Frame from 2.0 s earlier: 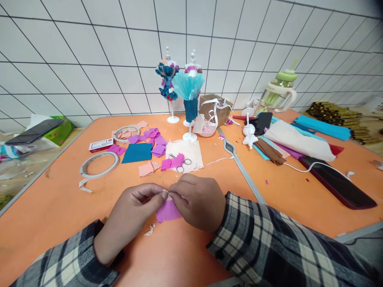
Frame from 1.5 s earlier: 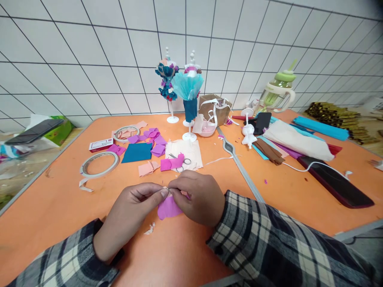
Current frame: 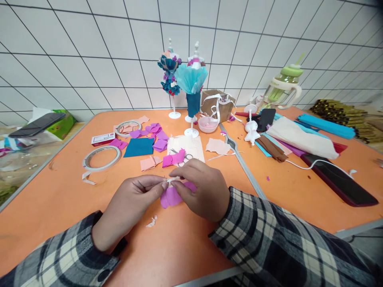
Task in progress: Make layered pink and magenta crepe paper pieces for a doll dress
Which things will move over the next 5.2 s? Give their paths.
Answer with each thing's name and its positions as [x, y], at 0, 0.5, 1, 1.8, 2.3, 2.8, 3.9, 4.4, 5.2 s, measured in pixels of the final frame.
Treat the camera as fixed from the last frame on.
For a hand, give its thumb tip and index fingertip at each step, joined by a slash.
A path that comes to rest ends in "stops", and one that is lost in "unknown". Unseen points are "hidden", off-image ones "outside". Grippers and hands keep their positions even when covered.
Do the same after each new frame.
pink and magenta layered crepe paper strip: [172, 195] [173, 201] [173, 205] [172, 197] [160, 200] [153, 201] [124, 213] [128, 214] [150, 206]
white tape backing strip: hidden hidden hidden [169, 178] [159, 175] [168, 168] [129, 184] [129, 184] [115, 196]
left hand: [171, 184]/[173, 188] [171, 190]/[170, 195] [172, 191]/[172, 199] [169, 187]/[167, 193] [149, 194]/[146, 207] [126, 203]/[128, 215] [87, 216]/[94, 208] [89, 224]/[87, 220] [147, 238]/[149, 204]
right hand: [175, 181]/[169, 177] [177, 186]/[175, 188] [177, 188]/[175, 190] [180, 181]/[180, 182] [185, 178]/[184, 180] [194, 171]/[194, 173] [199, 167]/[197, 168] [147, 203]/[142, 174] [159, 190]/[156, 187]

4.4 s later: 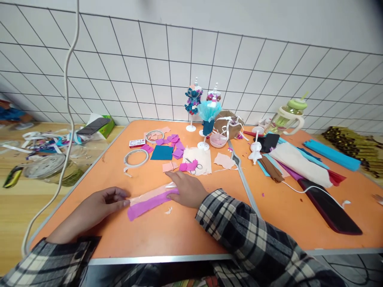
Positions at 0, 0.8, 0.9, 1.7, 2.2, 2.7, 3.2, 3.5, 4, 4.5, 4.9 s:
pink and magenta layered crepe paper strip: [153, 202] [168, 199] [167, 199] [164, 200] [165, 199] [190, 198] [188, 195] stops
magenta crepe paper strip: [189, 167] [189, 167] [189, 167] [189, 167] [189, 167] [189, 167] [190, 165] [188, 168] [192, 174] [191, 182] [190, 182]
white tape backing strip: [171, 186] [167, 186] [168, 187] [182, 185] [200, 174] hidden hidden hidden hidden hidden hidden
left hand: [134, 202]/[128, 200] [166, 220]/[169, 197] [166, 221]/[169, 200] [165, 220]/[167, 201] [165, 223]/[168, 201] [186, 211]/[194, 204] [187, 165]/[175, 170] [184, 163]/[182, 160] [179, 171]/[174, 178] [176, 179]/[170, 186] [176, 180]/[170, 187]
right hand: [167, 196]/[165, 174] [176, 188]/[173, 185] [177, 189]/[172, 181] [197, 182]/[194, 183] [212, 173]/[208, 173] [200, 186]/[198, 187] [199, 168]/[195, 157] [195, 169]/[195, 168] [208, 174]/[204, 169] [209, 182]/[208, 176] [208, 184]/[210, 180]

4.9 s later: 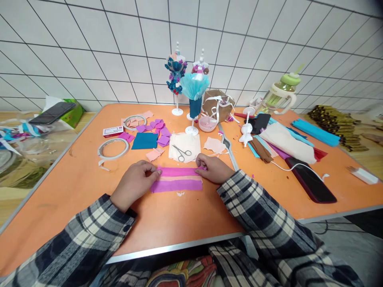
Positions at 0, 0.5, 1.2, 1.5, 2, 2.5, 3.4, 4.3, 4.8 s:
pink and magenta layered crepe paper strip: [177, 184] [177, 184] [178, 183] [186, 185] [186, 187] [180, 187] [178, 169] [175, 153] [184, 156]
magenta crepe paper strip: [178, 171] [178, 173] [178, 172] [187, 173] [185, 175] [174, 177] [178, 163] [174, 144] [183, 148]
left hand: [161, 171]/[155, 179] [161, 171]/[155, 179] [159, 169]/[156, 167] [169, 192]/[179, 173] [174, 209]/[181, 182] [173, 209]/[180, 183] [146, 158]/[164, 157] [158, 145]/[159, 144] [134, 136]/[136, 137]
right hand: [197, 171]/[198, 168] [196, 172]/[198, 169] [196, 172]/[197, 172] [195, 173]/[196, 172] [197, 176]/[196, 172] [185, 188]/[176, 172] [192, 166]/[190, 168] [191, 151]/[197, 152] [195, 154]/[197, 153]

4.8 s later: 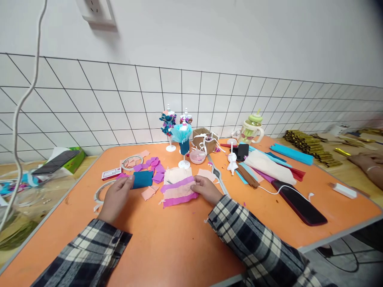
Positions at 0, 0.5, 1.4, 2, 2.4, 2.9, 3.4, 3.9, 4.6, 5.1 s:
pink and magenta layered crepe paper strip: [180, 191] [180, 193] [176, 206] [173, 194] [169, 193] [163, 244] [152, 226] [158, 225] [159, 221] [148, 215]
magenta crepe paper strip: [178, 183] [179, 185] [172, 196] [171, 185] [168, 185] hidden hidden hidden hidden hidden
small metal scissors: [177, 188] [177, 188] [177, 188] [177, 188] [177, 188] [177, 188] [174, 189] [176, 188] [182, 179] [189, 195]
left hand: [134, 178]/[136, 178] [136, 181]/[135, 177] [169, 213]/[171, 206] [162, 197]/[167, 190] [161, 197]/[158, 186] [145, 260]/[176, 204] [164, 219]/[167, 219] [167, 209]/[171, 206] [169, 204]/[171, 202] [156, 197]/[157, 197]
right hand: [189, 189]/[191, 187] [191, 190]/[190, 186] [188, 194]/[192, 192] [187, 188]/[191, 188] [185, 189]/[191, 188] [164, 242]/[167, 234] [175, 188]/[173, 188] [177, 196]/[180, 188] [180, 178]/[180, 177] [186, 203]/[180, 191]

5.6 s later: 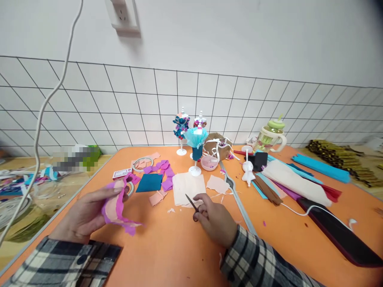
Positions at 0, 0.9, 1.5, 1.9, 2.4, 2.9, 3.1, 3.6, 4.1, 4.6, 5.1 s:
pink and magenta layered crepe paper strip: [117, 209] [132, 216] [138, 214] [140, 213] [144, 213] [144, 213] [144, 215] [151, 223] [152, 220] [164, 224] [168, 225]
small metal scissors: [193, 205] [189, 225] [189, 225] [189, 225] [189, 225] [189, 225] [189, 225] [189, 225] [188, 223] [201, 203] [197, 225]
cream crepe paper sheet: [189, 188] [180, 186] [197, 190] [202, 189] [200, 197] [198, 206] [198, 209] [171, 159] [179, 167] stops
left hand: [124, 191]/[124, 183] [146, 198]/[147, 195] [150, 201]/[151, 197] [151, 203]/[153, 198] [155, 203]/[155, 198] [155, 204]/[156, 198] [155, 207]/[157, 199] [163, 219]/[165, 214] [163, 208]/[166, 205] [173, 210]/[176, 211] [171, 210]/[178, 214]
right hand: [199, 215]/[191, 203] [195, 194]/[191, 194] [208, 188]/[211, 179] [211, 188]/[213, 181] unknown

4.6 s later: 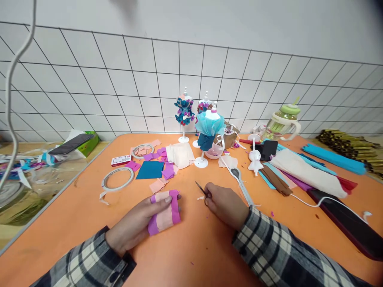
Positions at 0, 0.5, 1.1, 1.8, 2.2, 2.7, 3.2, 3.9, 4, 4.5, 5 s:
pink and magenta layered crepe paper strip: [164, 213] [169, 214] [173, 229] [175, 228] [176, 226] [179, 217] [169, 227] [171, 230] stops
small metal scissors: [204, 192] [201, 215] [204, 236] [202, 235] [202, 232] [200, 221] [201, 237] [202, 243] [202, 242] [199, 237] [200, 239]
left hand: [174, 199]/[177, 199] [172, 199]/[179, 202] [186, 223]/[182, 224] [189, 222]/[186, 218] [189, 226]/[186, 217] [184, 216]/[188, 223] [184, 215]/[178, 224] [185, 218]/[181, 223] [185, 218]/[181, 222] [186, 216]/[180, 221] [186, 221]/[178, 223]
right hand: [211, 200]/[206, 197] [201, 232]/[200, 224] [205, 262]/[204, 249] [203, 266]/[207, 247] [203, 258]/[208, 246] [203, 246]/[204, 234] [205, 267]/[202, 251] [205, 265]/[203, 255] [205, 264]/[203, 255] [204, 263]/[203, 253] [204, 272]/[202, 252]

